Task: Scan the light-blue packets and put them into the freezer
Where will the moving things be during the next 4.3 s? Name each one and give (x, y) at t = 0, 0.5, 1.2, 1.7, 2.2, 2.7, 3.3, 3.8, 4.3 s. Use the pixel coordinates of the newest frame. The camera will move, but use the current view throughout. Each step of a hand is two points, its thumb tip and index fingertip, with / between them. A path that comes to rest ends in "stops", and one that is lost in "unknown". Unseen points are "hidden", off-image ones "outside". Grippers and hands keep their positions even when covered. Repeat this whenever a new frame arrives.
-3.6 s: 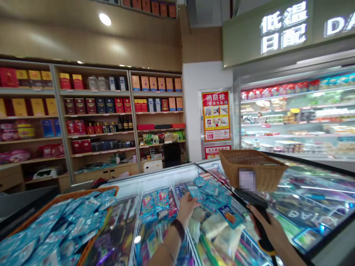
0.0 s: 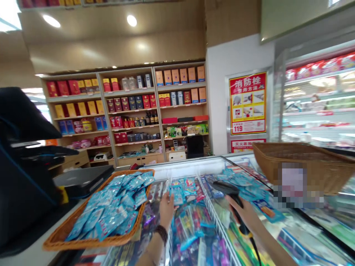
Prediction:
black handheld barcode scanner: (233, 196) (294, 201) (225, 190) (203, 195) (206, 195) (206, 195) (196, 201) (195, 204) (212, 194)
light-blue packet: (208, 189) (231, 185) hidden hidden hidden hidden hidden hidden hidden
light-blue packet: hidden hidden hidden (141, 194) (147, 192) (175, 197) (169, 192) (169, 191) (174, 191)
right hand: (224, 196)/(232, 208) (278, 197)/(285, 212) (217, 191)/(223, 201) (195, 199)/(201, 210) (199, 197)/(202, 210) (199, 198)/(203, 209) (190, 206)/(198, 220) (188, 211)/(197, 224) (210, 196)/(215, 207)

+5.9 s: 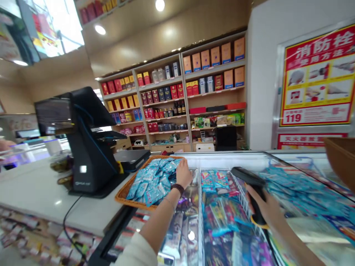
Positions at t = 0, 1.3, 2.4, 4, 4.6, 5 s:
black handheld barcode scanner: hidden (234, 189) (224, 197) outside outside (306, 199)
light-blue packet: hidden (206, 184) (200, 183) hidden (281, 185) hidden
left hand: (191, 172)/(188, 160) (199, 187)/(207, 182) (198, 183)/(195, 180) unknown

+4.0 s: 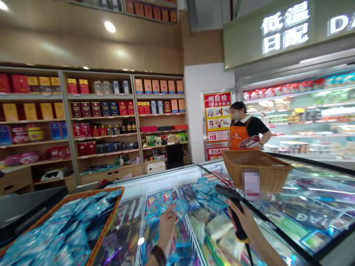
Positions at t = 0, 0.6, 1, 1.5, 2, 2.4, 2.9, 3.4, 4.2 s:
black handheld barcode scanner: (234, 199) (255, 203) (212, 203) (157, 220) (164, 215) (162, 217) (158, 221) (189, 205) (236, 202)
light-blue packet: hidden hidden hidden (55, 261) (114, 213) (141, 216) (137, 217) (151, 213) (200, 188)
right hand: (224, 199)/(230, 210) (248, 200)/(246, 203) (203, 204)/(207, 208) (148, 225)/(154, 229) (156, 222)/(160, 228) (154, 224)/(158, 238) (148, 231)/(157, 244) (183, 207)/(188, 221) (227, 201)/(232, 215)

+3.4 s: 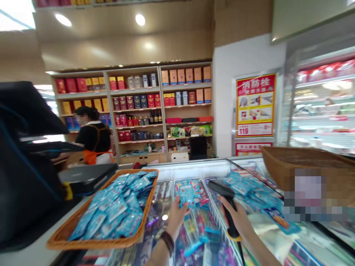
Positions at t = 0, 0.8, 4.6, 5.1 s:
black handheld barcode scanner: (226, 196) (287, 205) (296, 210) (287, 207)
light-blue packet: (186, 195) (236, 181) hidden hidden
light-blue packet: hidden hidden (235, 198) (240, 188)
left hand: (192, 201)/(188, 198) (237, 192)/(227, 176) (233, 199)/(228, 202) (242, 199)/(234, 184)
right hand: (220, 197)/(224, 210) (274, 201)/(279, 217) (283, 205)/(289, 222) (275, 203)/(281, 221)

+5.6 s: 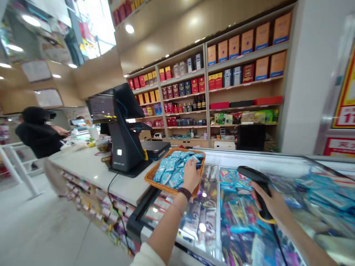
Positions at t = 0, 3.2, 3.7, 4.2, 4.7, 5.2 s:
black handheld barcode scanner: hidden (313, 204) outside (323, 200) (247, 188) (255, 189)
light-blue packet: (194, 160) (239, 186) outside hidden hidden hidden
light-blue packet: hidden hidden hidden hidden (184, 179) (205, 168)
left hand: (197, 171)/(199, 162) (246, 186)/(237, 179) outside/(345, 205) (251, 182)/(252, 171) (188, 187)/(185, 174) (201, 164)/(199, 163)

